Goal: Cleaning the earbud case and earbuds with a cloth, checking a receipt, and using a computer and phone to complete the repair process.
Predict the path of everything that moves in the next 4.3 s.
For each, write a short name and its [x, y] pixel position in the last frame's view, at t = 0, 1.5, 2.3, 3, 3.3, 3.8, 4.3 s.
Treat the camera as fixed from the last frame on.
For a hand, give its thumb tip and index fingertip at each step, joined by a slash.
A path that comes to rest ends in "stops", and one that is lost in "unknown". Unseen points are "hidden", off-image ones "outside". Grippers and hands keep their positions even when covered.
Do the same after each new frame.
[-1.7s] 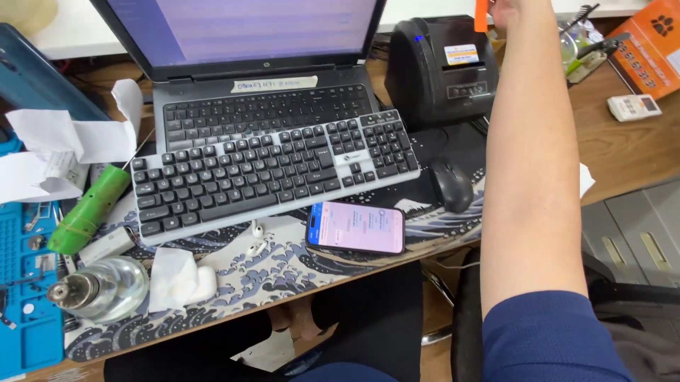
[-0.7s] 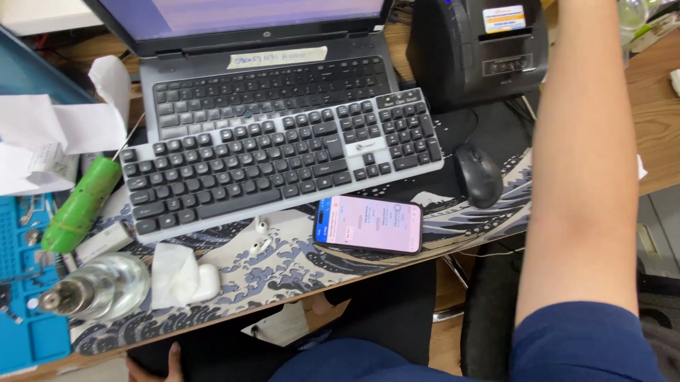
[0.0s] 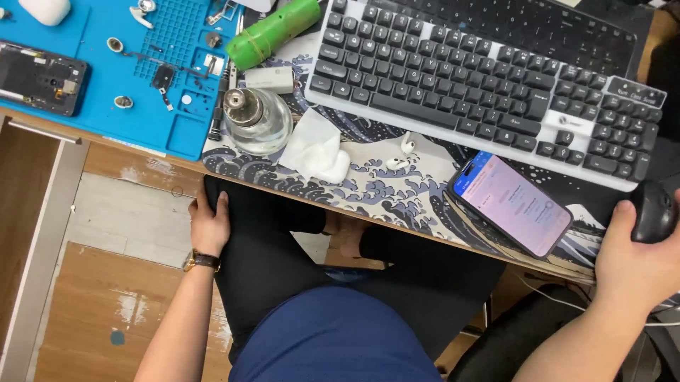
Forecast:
black computer mouse: [652, 211] [663, 222] [656, 226] stops
right hand: [633, 206]/outside [652, 215]/outside [645, 217]/[677, 198] [643, 218]/outside [645, 218]/outside [644, 220]/outside [644, 221]/[679, 203]

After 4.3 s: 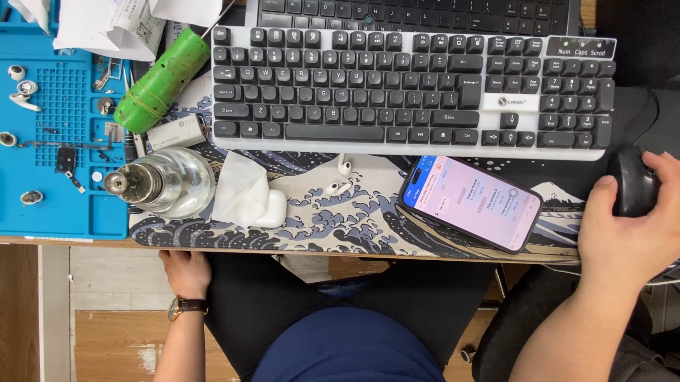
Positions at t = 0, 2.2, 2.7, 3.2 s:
right hand: [614, 184]/[645, 160] outside [458, 342]/[459, 333] unknown

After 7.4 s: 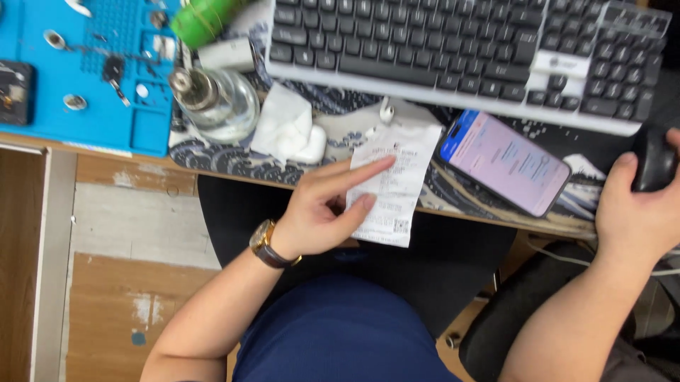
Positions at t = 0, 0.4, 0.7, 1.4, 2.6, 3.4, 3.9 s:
black computer mouse: [653, 159] [649, 166] [647, 165] [670, 169] [665, 159] stops
white printed paper receipt: [391, 185] [389, 198] [390, 198] [394, 199] [382, 197] stops
right hand: [631, 166]/[668, 142] [630, 168]/[665, 144] [630, 165]/[662, 141] [649, 159]/outside [651, 158]/outside stops

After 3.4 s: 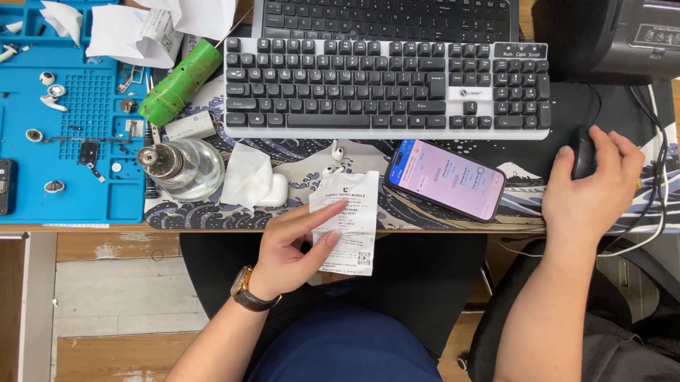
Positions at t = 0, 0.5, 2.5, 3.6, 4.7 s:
white printed paper receipt: [344, 223] [344, 223] [295, 190] [321, 226] [318, 216]
left hand: [335, 234]/[341, 206] [335, 234]/[340, 207] [303, 213]/[287, 167] [296, 251]/[299, 199] [297, 244]/[293, 195]
right hand: [570, 151]/[593, 130] [571, 151]/[593, 130] [569, 149]/[581, 164] [571, 148]/[586, 153] [572, 148]/[590, 155]

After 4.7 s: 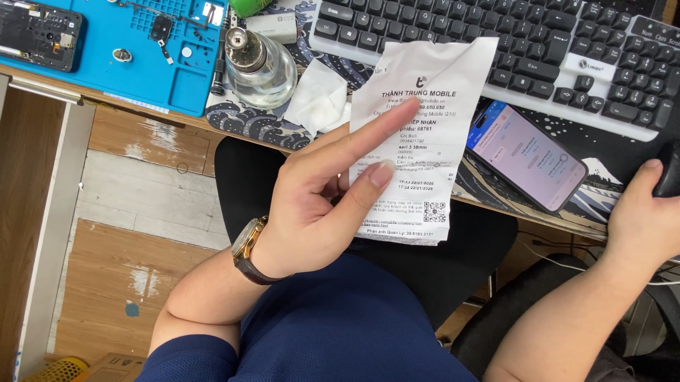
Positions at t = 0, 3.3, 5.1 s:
white printed paper receipt: [420, 143] [370, 153] [406, 145]
left hand: [384, 168]/[400, 112] [352, 155]/[363, 80] [389, 157]/[403, 117]

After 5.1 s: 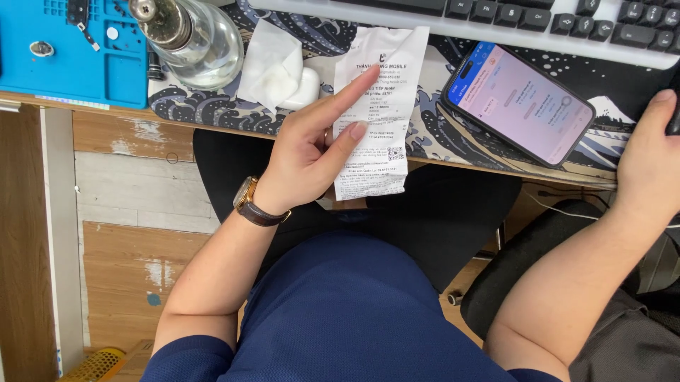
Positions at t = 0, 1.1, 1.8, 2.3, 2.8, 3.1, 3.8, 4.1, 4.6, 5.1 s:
black computer mouse: hidden outside [679, 125] stops
smartphone in a black case: [518, 103] [518, 103] [498, 124] [447, 145] [451, 149] [455, 149] [452, 148] [451, 147] [452, 148] [446, 148]
white printed paper receipt: [375, 112] [387, 124] [426, 225] [395, 233] stops
left hand: [359, 129]/[367, 79] [366, 131]/[376, 78] [452, 184]/[462, 185] [418, 183]/[398, 202] [414, 182]/[391, 200] [413, 182]/[389, 198] [413, 181]/[388, 198] [412, 181]/[387, 198] [412, 181]/[390, 198] [412, 180]/[396, 198]

